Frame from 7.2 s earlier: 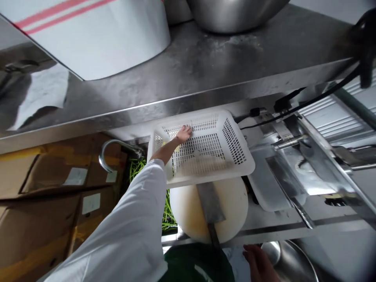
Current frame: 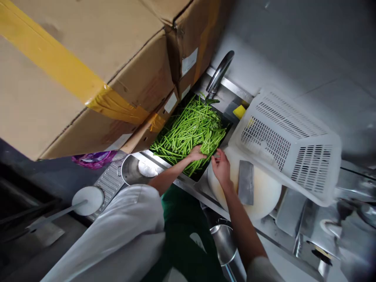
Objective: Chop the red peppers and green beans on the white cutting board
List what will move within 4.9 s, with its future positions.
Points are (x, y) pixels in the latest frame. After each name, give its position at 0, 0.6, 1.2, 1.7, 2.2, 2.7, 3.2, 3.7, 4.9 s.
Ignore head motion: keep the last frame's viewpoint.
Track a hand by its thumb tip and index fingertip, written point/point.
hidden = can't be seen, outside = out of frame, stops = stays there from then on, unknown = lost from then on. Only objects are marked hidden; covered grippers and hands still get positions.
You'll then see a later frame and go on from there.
bunch of long green beans: (207, 147) (199, 144) (202, 141) (203, 143) (206, 141) (208, 145) (206, 143) (191, 143) (191, 142)
right hand: (213, 157)/(216, 150) (220, 139)/(219, 135) (207, 143)/(207, 144) (210, 149)/(209, 149) (208, 149)/(210, 149) (209, 150)/(210, 153) (211, 144)/(213, 149) (202, 161)/(204, 160) (201, 154)/(202, 156)

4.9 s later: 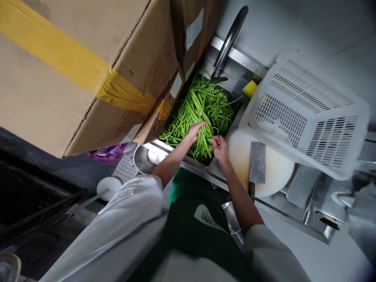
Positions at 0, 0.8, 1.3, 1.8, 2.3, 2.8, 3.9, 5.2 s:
bunch of long green beans: (200, 127) (202, 126) (199, 126) (202, 122) (203, 122) (197, 126) (205, 140) hidden
left hand: (209, 122)/(207, 122) (209, 121)/(206, 123) (203, 116)/(201, 119) (210, 127)/(207, 122) (210, 131)/(206, 128) (200, 113)/(199, 115) (146, 181)/(149, 185) (145, 179)/(145, 175)
right hand: (212, 139)/(213, 140) (209, 139)/(209, 136) (216, 145)/(214, 146) (206, 122)/(205, 121) (208, 125)/(210, 130) (211, 147)/(213, 148) (183, 195)/(181, 198) unknown

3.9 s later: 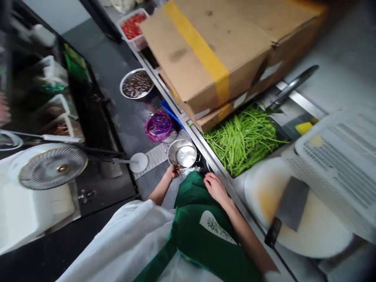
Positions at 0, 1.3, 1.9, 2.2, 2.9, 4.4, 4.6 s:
bunch of long green beans: (247, 145) hidden (257, 127) (255, 129) (267, 141) (260, 134) (251, 136)
left hand: (180, 160)/(181, 163) (182, 156)/(183, 154) (257, 132)/(252, 132) (252, 133)/(247, 134) (235, 137)/(241, 133) (267, 142)/(269, 139) (261, 137)/(264, 136)

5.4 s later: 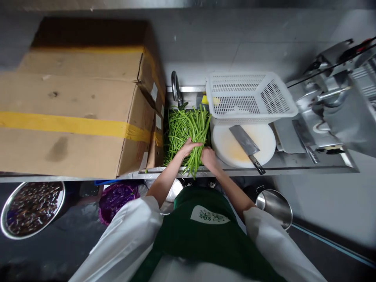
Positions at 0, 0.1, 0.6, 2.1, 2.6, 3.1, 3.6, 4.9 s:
black-handled cleaver: (247, 146) (247, 146) (248, 144) (299, 165) (291, 156) (288, 148) (284, 150) (285, 146)
bunch of long green beans: (198, 141) (198, 139) (204, 139) (253, 140) (248, 140) (236, 142) (236, 142) (232, 144)
right hand: (202, 151)/(201, 150) (200, 152)/(199, 150) (251, 163)/(252, 156) (299, 185)/(293, 183) (293, 176)/(287, 175) (291, 170)/(285, 169) (287, 170)/(282, 168) (286, 165)/(283, 166)

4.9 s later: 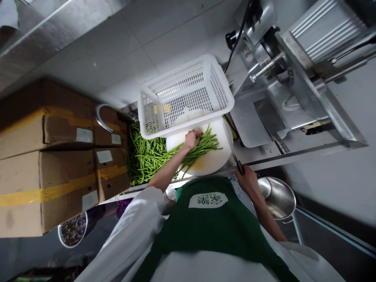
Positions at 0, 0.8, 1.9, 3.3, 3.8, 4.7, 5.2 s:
black-handled cleaver: (232, 147) (231, 148) (232, 145) (223, 148) (225, 146) stops
left hand: (200, 136)/(202, 135) (202, 137)/(204, 138) (202, 156)/(198, 142) (204, 154)/(197, 138) (198, 152)/(191, 140) (204, 155)/(199, 138) (217, 150)/(212, 136)

